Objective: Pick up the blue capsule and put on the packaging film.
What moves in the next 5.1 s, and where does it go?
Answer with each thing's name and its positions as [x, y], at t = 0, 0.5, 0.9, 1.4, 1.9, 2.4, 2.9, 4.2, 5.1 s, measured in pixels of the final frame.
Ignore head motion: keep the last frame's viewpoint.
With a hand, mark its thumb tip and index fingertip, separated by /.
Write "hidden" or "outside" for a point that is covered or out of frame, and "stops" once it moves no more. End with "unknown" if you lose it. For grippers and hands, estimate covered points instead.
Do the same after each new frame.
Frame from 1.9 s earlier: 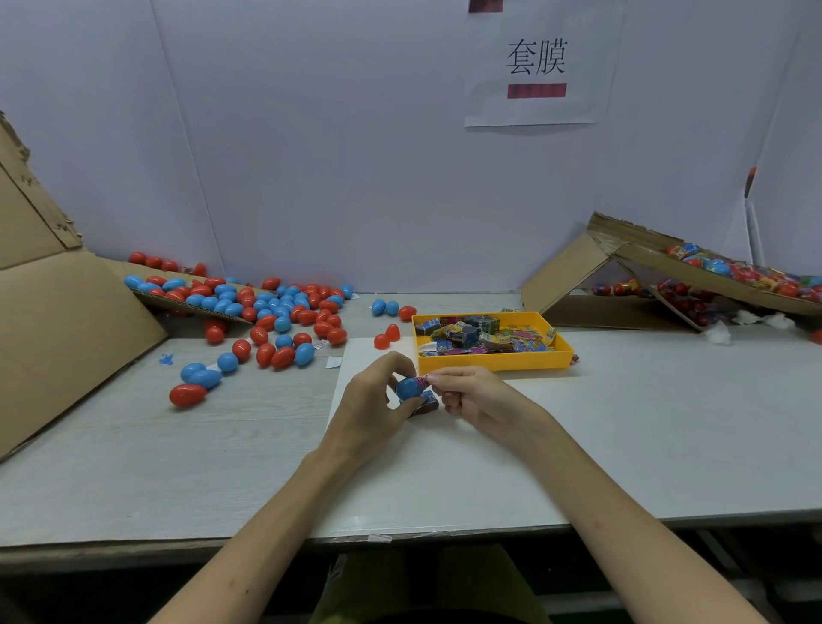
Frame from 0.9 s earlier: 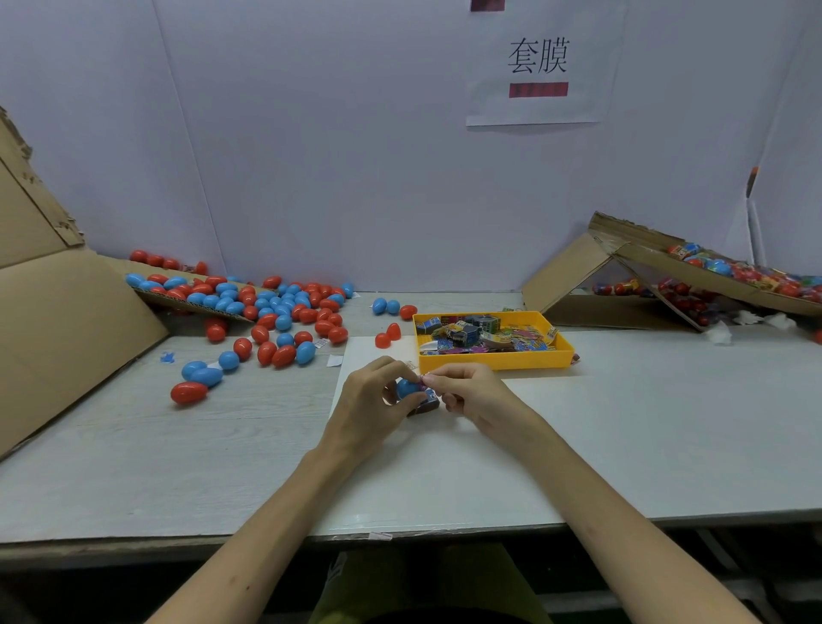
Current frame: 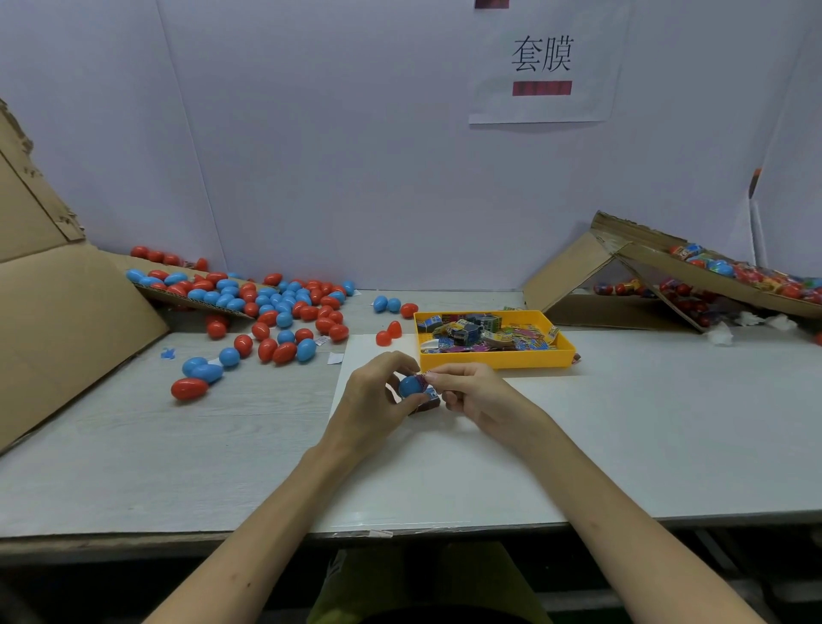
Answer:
blue plastic egg capsule: [410, 386] [408, 386] [397, 365] [402, 340] [412, 359] [413, 354] [415, 353] [418, 350] [433, 361]
pink packaging film sleeve: [423, 381] [421, 380] [408, 356] [398, 326] [409, 344] [412, 342] [414, 341] [415, 340] [432, 348]
left hand: [426, 396]/[417, 373] [423, 393]/[413, 378] [414, 363]/[397, 363] [389, 329]/[398, 333] [406, 346]/[416, 351] [406, 347]/[423, 343] [407, 349]/[426, 346] [411, 347]/[433, 342] [428, 355]/[434, 347]
right hand: [424, 375]/[416, 379] [419, 376]/[415, 382] [430, 363]/[428, 364] [409, 369]/[427, 329] [414, 373]/[422, 343] [421, 366]/[422, 336] [426, 366]/[427, 339] [427, 363]/[428, 333] [446, 343]/[445, 350]

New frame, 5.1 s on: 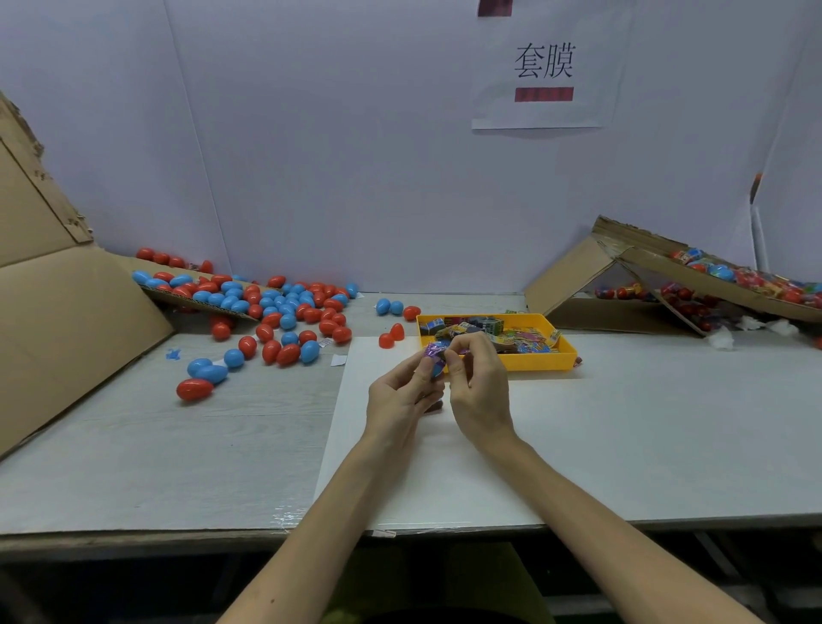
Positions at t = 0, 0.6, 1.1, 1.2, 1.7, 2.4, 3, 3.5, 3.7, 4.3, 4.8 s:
blue plastic egg capsule: [435, 363] [379, 367] [403, 366] [407, 367] [396, 365] [415, 374] [412, 369] [424, 365] stops
pink packaging film sleeve: [435, 350] [425, 372] [442, 376] [447, 377] [431, 364] [437, 368] [451, 346] [443, 354] [440, 353] [440, 364] [438, 361]
left hand: [431, 357]/[437, 350] [370, 354]/[399, 367] [411, 346]/[423, 367] [417, 349]/[428, 370] [403, 347]/[423, 362] [424, 353]/[443, 364] [426, 356]/[424, 355] [427, 356]/[431, 345] [430, 356]/[431, 347] [444, 375]/[436, 353] [437, 369]/[428, 350]
right hand: [449, 346]/[448, 352] [430, 365]/[431, 367] [441, 367]/[433, 369] [445, 367]/[437, 371] [449, 352]/[434, 359] [424, 367]/[432, 359] [448, 351]/[448, 351] [439, 362]/[434, 364] [437, 364]/[433, 367] [439, 354]/[436, 362] [438, 351]/[431, 364]

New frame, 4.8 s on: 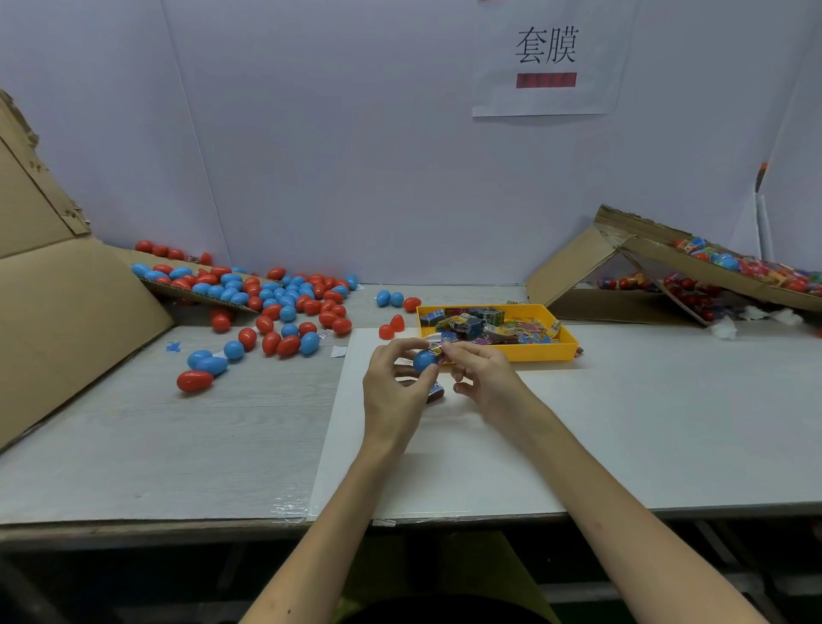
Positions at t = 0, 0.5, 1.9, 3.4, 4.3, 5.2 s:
pink packaging film sleeve: [438, 351] [433, 351] [419, 336] [416, 340] [415, 342] [411, 348]
left hand: [437, 359]/[427, 340] [437, 355]/[428, 341] [409, 344]/[419, 343] [412, 345]/[427, 342] [411, 343]/[428, 343] [407, 349]/[421, 340]
right hand: [438, 342]/[431, 355] [435, 345]/[433, 350] [426, 361]/[431, 337] [428, 364]/[429, 339] [429, 361]/[428, 338] [421, 365]/[424, 338]

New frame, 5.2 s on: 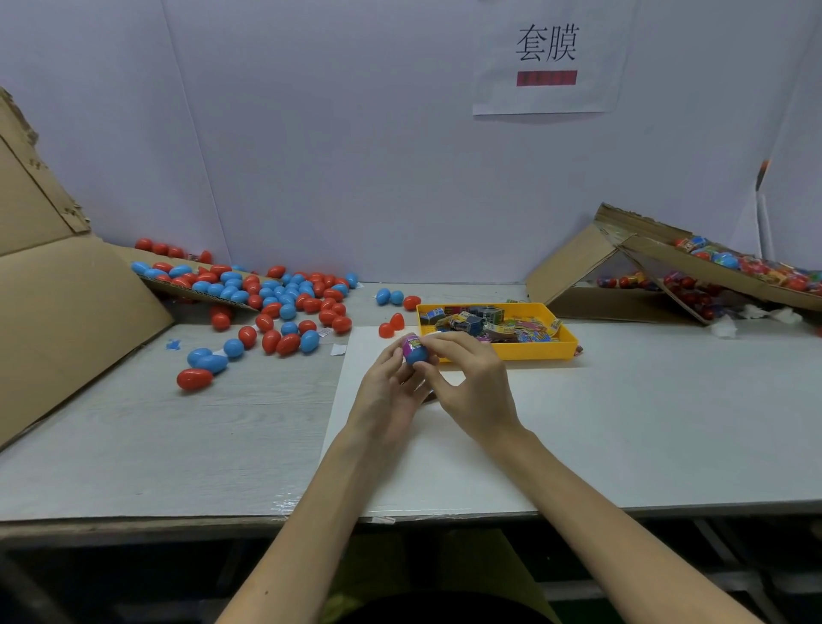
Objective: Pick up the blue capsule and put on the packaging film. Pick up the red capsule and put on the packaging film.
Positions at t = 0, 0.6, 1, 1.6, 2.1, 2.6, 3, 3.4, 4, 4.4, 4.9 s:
blue plastic egg capsule: [415, 351] [416, 350] [419, 352] [418, 352] [444, 337] [572, 195] hidden hidden hidden hidden hidden
pink packaging film sleeve: [411, 346] [412, 346] [415, 347] [414, 347] [442, 334] [572, 191] hidden hidden hidden hidden hidden
blue packaging film sleeve: hidden hidden hidden hidden hidden hidden hidden hidden [425, 389] [432, 387] [449, 363]
left hand: [407, 347]/[421, 338] [404, 341]/[420, 336] [410, 342]/[418, 333] [412, 342]/[415, 336] [436, 385]/[422, 357] [431, 392]/[429, 368] [430, 393]/[426, 370] [436, 392]/[424, 371] [437, 396]/[426, 376] [434, 400]/[425, 379] [449, 377]/[441, 375]
right hand: [421, 363]/[424, 336] [423, 365]/[424, 338] [424, 367]/[423, 338] [422, 365]/[420, 334] [448, 334]/[448, 326] [560, 211]/[552, 219] [434, 348]/[429, 349] [426, 382]/[427, 367] [422, 382]/[428, 366] [431, 377]/[434, 367] [454, 354]/[454, 346]

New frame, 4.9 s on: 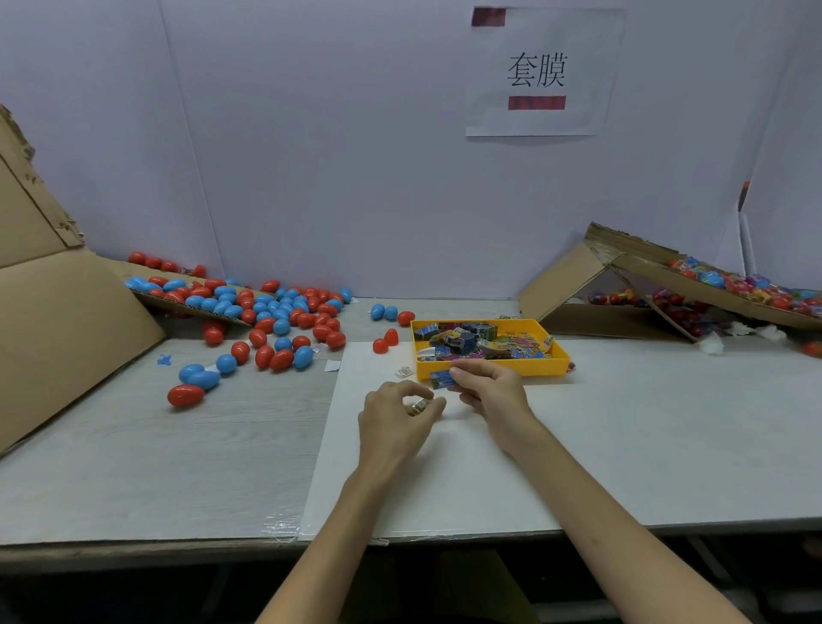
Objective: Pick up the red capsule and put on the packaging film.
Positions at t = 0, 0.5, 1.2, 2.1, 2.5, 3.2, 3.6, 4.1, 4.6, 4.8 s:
blue packaging film sleeve: [443, 380] [428, 364] [430, 378] [426, 383] [441, 365] [436, 365] [438, 358] [430, 364] [425, 372] [425, 374]
red plastic egg capsule: [281, 360] [281, 360] [281, 360] [281, 360] [281, 360] [346, 334] [392, 350] [406, 364] [409, 372] [409, 375]
left hand: [443, 394]/[436, 392] [426, 374]/[428, 372] [418, 370]/[420, 375] [415, 385]/[416, 393] [364, 377]/[368, 356] [346, 329]/[352, 312] [390, 347]/[392, 333] [407, 370]/[408, 348] [410, 369]/[411, 359] [413, 374]/[414, 363]
right hand: [448, 370]/[448, 362] [429, 379]/[431, 374] [432, 371]/[426, 374] [427, 376]/[423, 375] [447, 359]/[445, 355] [447, 362]/[438, 358] [451, 358]/[443, 349] [444, 362]/[433, 356] [438, 365]/[425, 366] [435, 364]/[425, 368]

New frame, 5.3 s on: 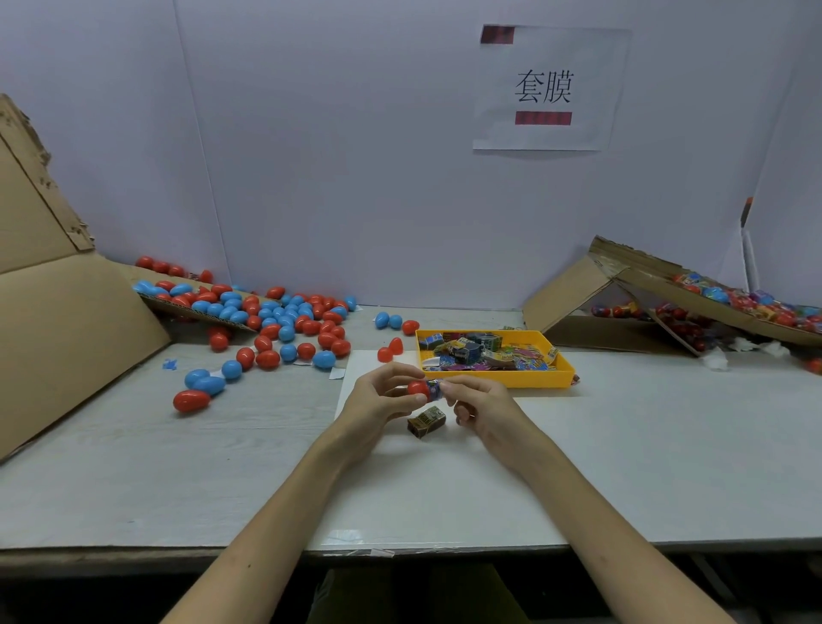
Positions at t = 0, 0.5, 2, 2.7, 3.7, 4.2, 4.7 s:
left hand: [428, 397]/[424, 376] [429, 404]/[424, 377] [431, 410]/[432, 392] [422, 388]/[414, 379] [428, 390]/[420, 388] [432, 394]/[421, 394] [432, 394]/[418, 395]
right hand: [437, 385]/[433, 388] [436, 389]/[430, 391] [434, 391]/[429, 393] [437, 389]/[438, 380] [424, 402]/[439, 411] [423, 402]/[445, 417] [420, 401]/[443, 408]

